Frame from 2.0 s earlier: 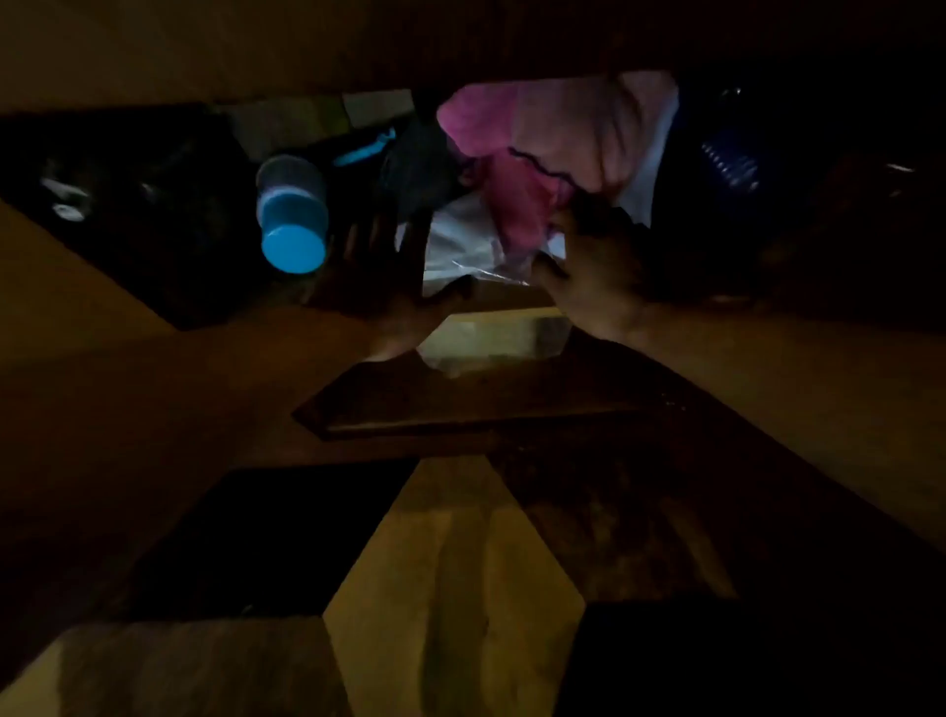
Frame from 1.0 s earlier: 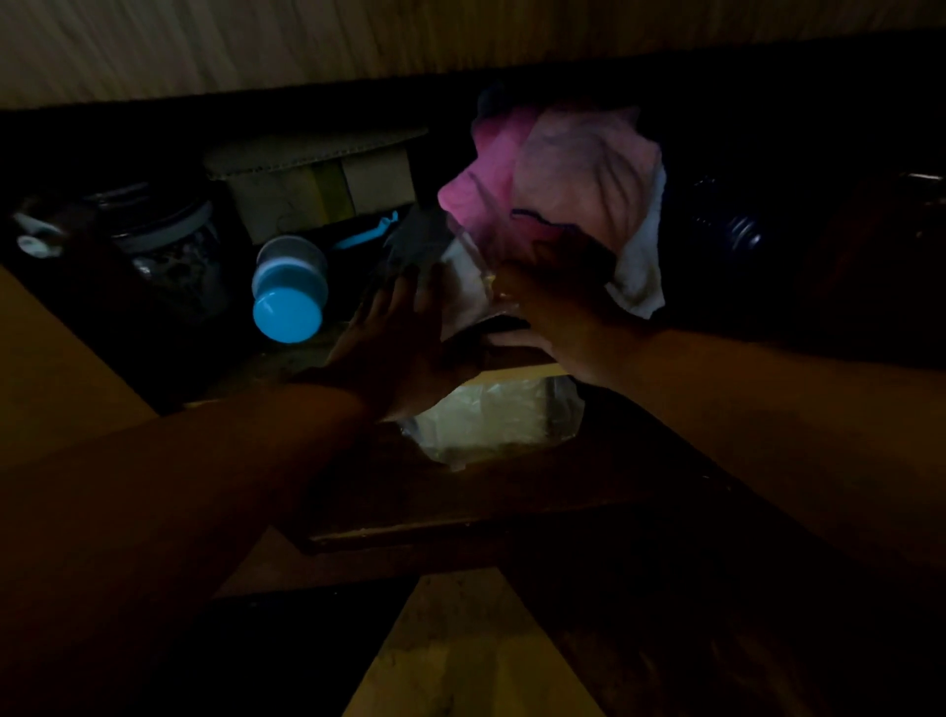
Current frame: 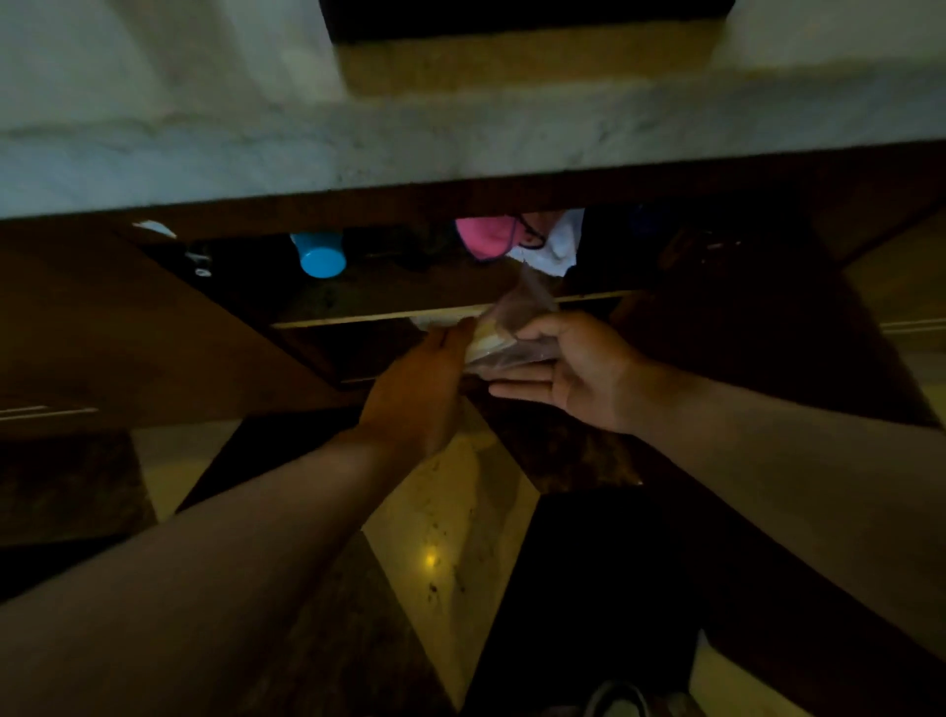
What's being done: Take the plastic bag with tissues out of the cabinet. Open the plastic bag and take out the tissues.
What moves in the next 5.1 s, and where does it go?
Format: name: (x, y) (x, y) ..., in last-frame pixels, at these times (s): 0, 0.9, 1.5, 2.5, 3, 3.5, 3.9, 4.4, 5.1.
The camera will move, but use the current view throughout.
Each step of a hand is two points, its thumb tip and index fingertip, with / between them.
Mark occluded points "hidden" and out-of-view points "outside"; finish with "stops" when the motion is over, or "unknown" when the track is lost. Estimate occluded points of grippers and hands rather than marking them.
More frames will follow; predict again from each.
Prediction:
clear plastic zip bag: (508, 328) outside outside outside outside outside outside outside outside
stack of white tissues: (491, 339) outside outside outside outside outside outside outside outside
left hand: (461, 385)/(468, 310) (642, 36)/outside outside outside outside outside outside outside outside
right hand: (513, 343)/(497, 333) outside unknown

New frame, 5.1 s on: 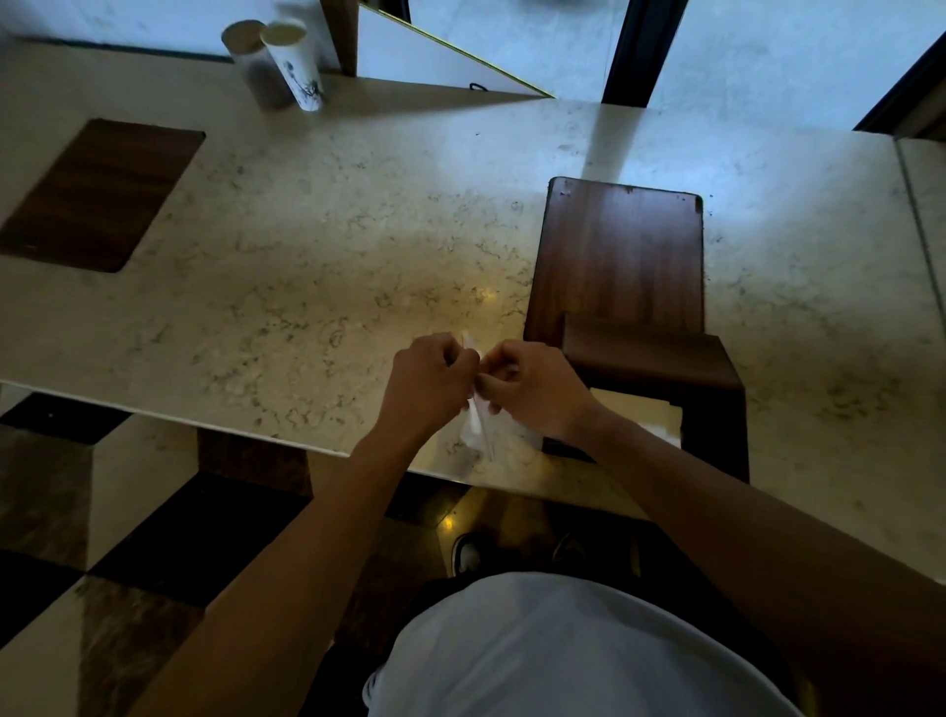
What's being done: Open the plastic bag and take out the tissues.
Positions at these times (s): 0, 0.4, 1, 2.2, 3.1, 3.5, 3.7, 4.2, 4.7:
clear plastic zip bag: (476, 417) (494, 423) (490, 401) (498, 363) (498, 377) (495, 383) (495, 381) (491, 361) (464, 375)
stack of white tissues: (473, 424) (486, 424) (483, 408) (499, 369) (474, 369) (482, 380) (486, 378) (530, 332) (561, 306)
left hand: (465, 352)/(463, 372) (478, 370)/(475, 391) (450, 376)/(423, 396) (428, 361)/(444, 389) (458, 360)/(467, 339) (478, 367)/(478, 348) (469, 365)/(473, 350) (421, 363)/(421, 357) (400, 384)/(395, 380)
right hand: (474, 374)/(480, 378) (486, 374)/(484, 382) (514, 357)/(524, 358) (509, 365)/(485, 355) (525, 364)/(520, 355) (512, 378)/(513, 380) (519, 370)/(519, 373) (559, 322)/(551, 316) (585, 291)/(586, 281)

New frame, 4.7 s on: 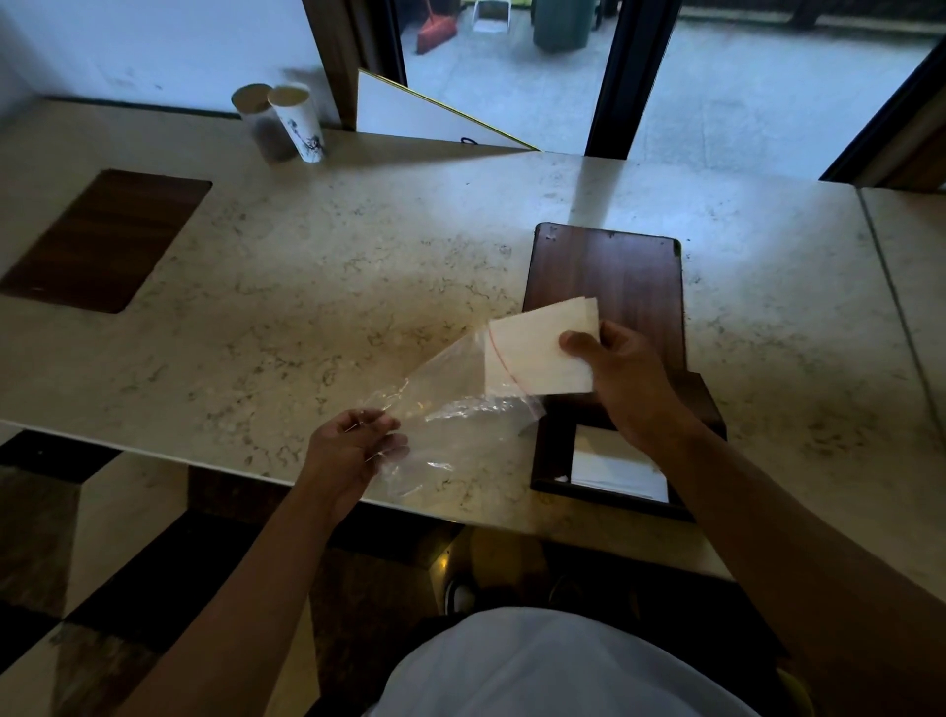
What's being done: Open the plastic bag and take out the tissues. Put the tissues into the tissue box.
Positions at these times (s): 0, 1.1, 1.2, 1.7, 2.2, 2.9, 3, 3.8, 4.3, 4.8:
stack of white tissues: (541, 349) (541, 371) (538, 375) (554, 392) (607, 410) (631, 446) (631, 449) (627, 452) (635, 455) (635, 455)
left hand: (389, 423)/(384, 419) (393, 466)/(376, 483) (387, 449)/(383, 464) (506, 350)/(527, 369) (574, 397)/(564, 384) (593, 441)/(590, 434) (595, 446)/(589, 441) (589, 445)/(573, 438) (553, 406)/(556, 407) (486, 417)/(488, 415)
right hand: (563, 334)/(564, 325) (566, 359)/(565, 346) (564, 361)/(562, 347) (580, 379)/(570, 365) (629, 403)/(633, 398) (658, 444)/(665, 455) (657, 447)/(667, 458) (654, 452)/(672, 461) (627, 418)/(630, 406) (556, 402)/(557, 396)

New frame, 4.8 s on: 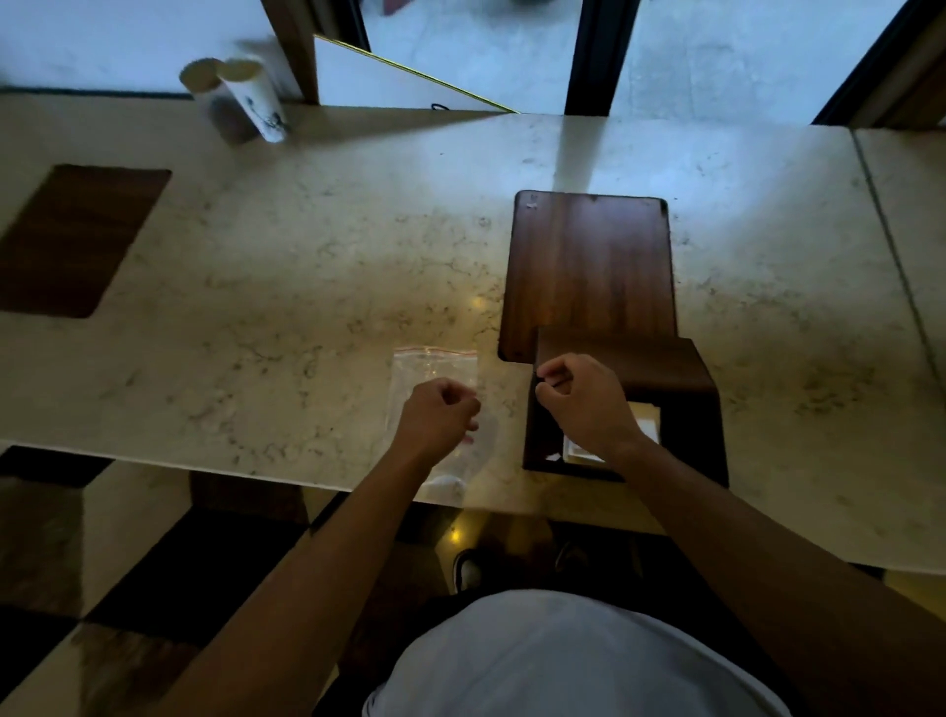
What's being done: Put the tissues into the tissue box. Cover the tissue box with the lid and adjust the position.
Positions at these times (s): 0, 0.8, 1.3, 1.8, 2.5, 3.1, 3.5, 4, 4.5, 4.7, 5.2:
stack of white tissues: (628, 430) (628, 430) (628, 430) (628, 430) hidden hidden hidden hidden hidden (647, 348) (632, 419)
dark wooden tissue box: (625, 436) (625, 436) (625, 436) (625, 436) (625, 436) (625, 436) (620, 438) (620, 433) (632, 392) (643, 364) (627, 425)
dark brown tissue box lid: (625, 361) (626, 360) (638, 348) (664, 371) (653, 437) (648, 432) (643, 430) (641, 423) (655, 351) hidden hidden
left hand: (470, 401)/(473, 398) (548, 347)/(525, 332) (548, 356)/(531, 331) (527, 346)/(533, 356) (525, 425)/(528, 416) (531, 422)/(531, 427) (548, 349)/(529, 389) (547, 362)/(531, 392) (554, 322)/(547, 342) (547, 341)/(543, 353) (541, 418)/(529, 397)
right hand: (541, 381)/(543, 374) (691, 376)/(706, 397) (693, 389)/(707, 375) (753, 381)/(745, 389) (732, 429)/(742, 455) (719, 424)/(731, 450) (731, 376)/(710, 422) (699, 380)/(696, 425) (734, 338)/(719, 370) (737, 346)/(743, 358) (719, 440)/(731, 419)

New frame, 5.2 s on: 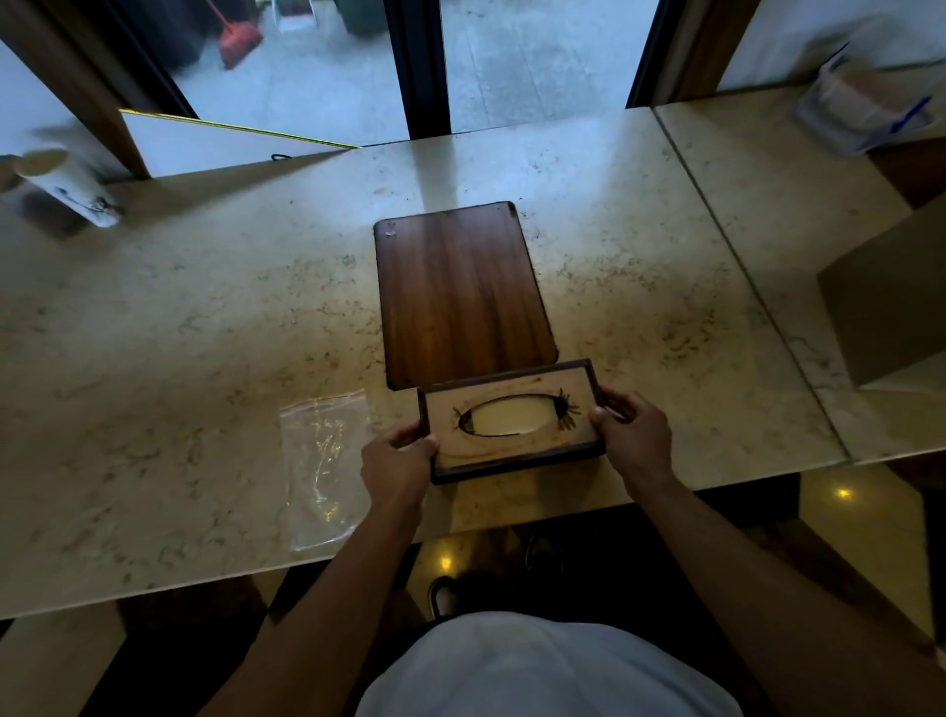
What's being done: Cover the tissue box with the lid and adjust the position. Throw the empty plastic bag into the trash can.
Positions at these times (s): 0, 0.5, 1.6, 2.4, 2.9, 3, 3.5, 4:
clear plastic zip bag: (325, 469) (325, 469) (318, 474) (311, 469) (396, 419) (438, 410) (717, 509) outside
left hand: (431, 438)/(418, 421) (427, 443)/(416, 425) (280, 502)/(282, 508) (282, 478)/(284, 487) (354, 419)/(365, 414) (388, 413)/(400, 401) (667, 431)/(687, 446) outside
right hand: (595, 411)/(602, 388) (591, 415)/(597, 388) (352, 470)/(363, 458) (358, 435)/(349, 442) (459, 399)/(443, 392) (500, 401)/(483, 391) (818, 490)/(796, 490) outside

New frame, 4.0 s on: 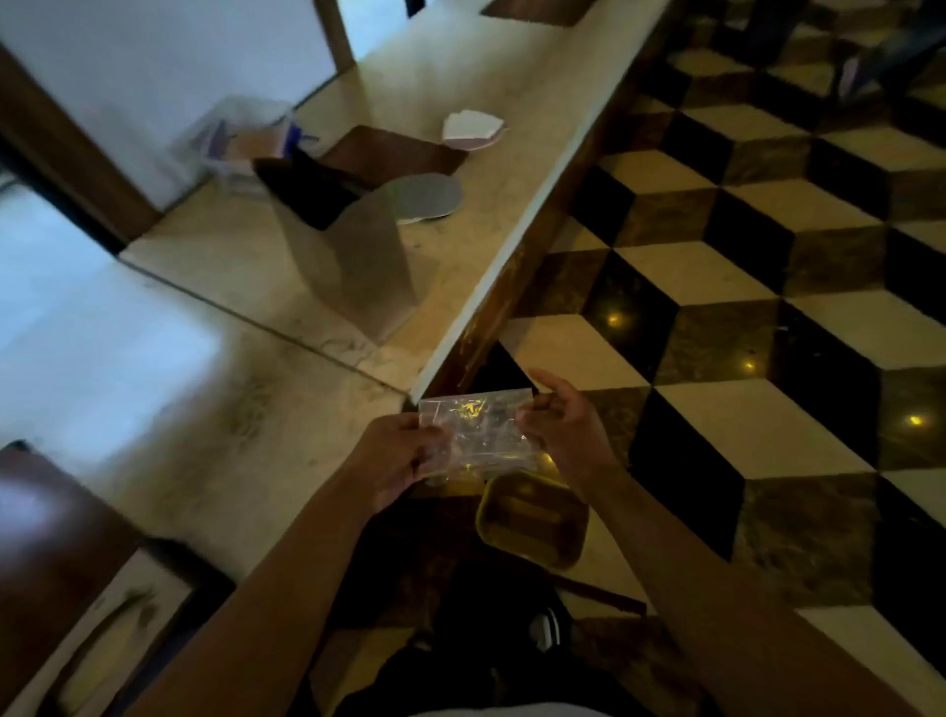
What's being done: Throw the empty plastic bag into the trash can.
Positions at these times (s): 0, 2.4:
clear plastic zip bag: (476, 433) (532, 523)
left hand: (448, 441)/(449, 437) (522, 501)/(515, 497)
right hand: (512, 412)/(524, 375) (545, 516)/(546, 521)

